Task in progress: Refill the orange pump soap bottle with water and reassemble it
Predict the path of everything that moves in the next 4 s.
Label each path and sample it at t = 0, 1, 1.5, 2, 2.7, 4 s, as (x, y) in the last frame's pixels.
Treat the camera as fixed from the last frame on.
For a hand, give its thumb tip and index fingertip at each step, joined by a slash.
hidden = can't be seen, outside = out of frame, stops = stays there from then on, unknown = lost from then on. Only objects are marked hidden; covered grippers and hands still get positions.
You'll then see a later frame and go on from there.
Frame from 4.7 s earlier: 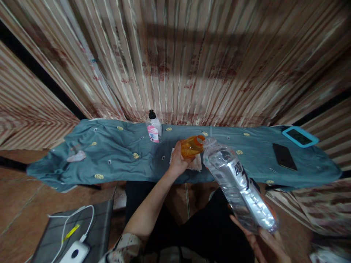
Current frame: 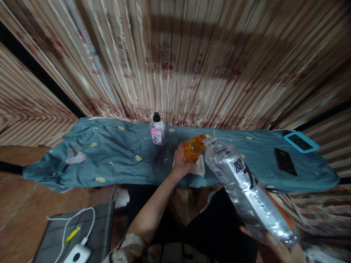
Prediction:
right hand: (261, 223)/(257, 207) (266, 224)/(260, 205) (267, 223)/(268, 200) (263, 221)/(264, 203) (262, 218)/(269, 196) (262, 217)/(267, 195)

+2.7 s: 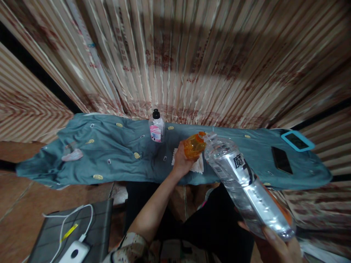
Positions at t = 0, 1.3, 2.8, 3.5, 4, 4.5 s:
right hand: (260, 215)/(266, 194) (260, 215)/(265, 192) (263, 215)/(266, 190) (270, 221)/(271, 194) (266, 220)/(260, 201) (266, 219)/(266, 195)

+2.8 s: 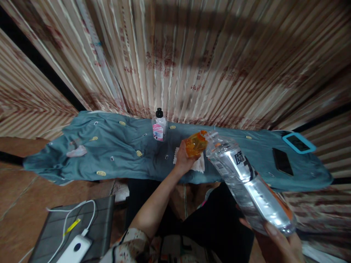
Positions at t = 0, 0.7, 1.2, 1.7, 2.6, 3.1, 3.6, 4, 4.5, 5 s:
right hand: (263, 212)/(267, 188) (270, 217)/(271, 193) (266, 217)/(261, 199) (266, 216)/(266, 194) (264, 222)/(270, 198) (264, 221)/(266, 196) unknown

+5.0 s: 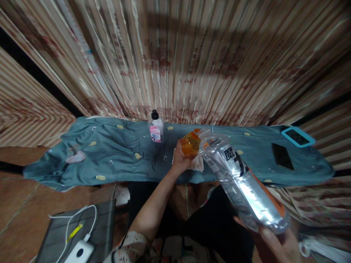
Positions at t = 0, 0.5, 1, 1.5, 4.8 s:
large clear water bottle with silver label: (242, 181) (241, 181) (242, 182) (243, 182) (232, 177)
right hand: (256, 217)/(253, 199) (256, 216)/(256, 197) (255, 219)/(257, 199) (256, 219)/(258, 199) (244, 216)/(241, 199)

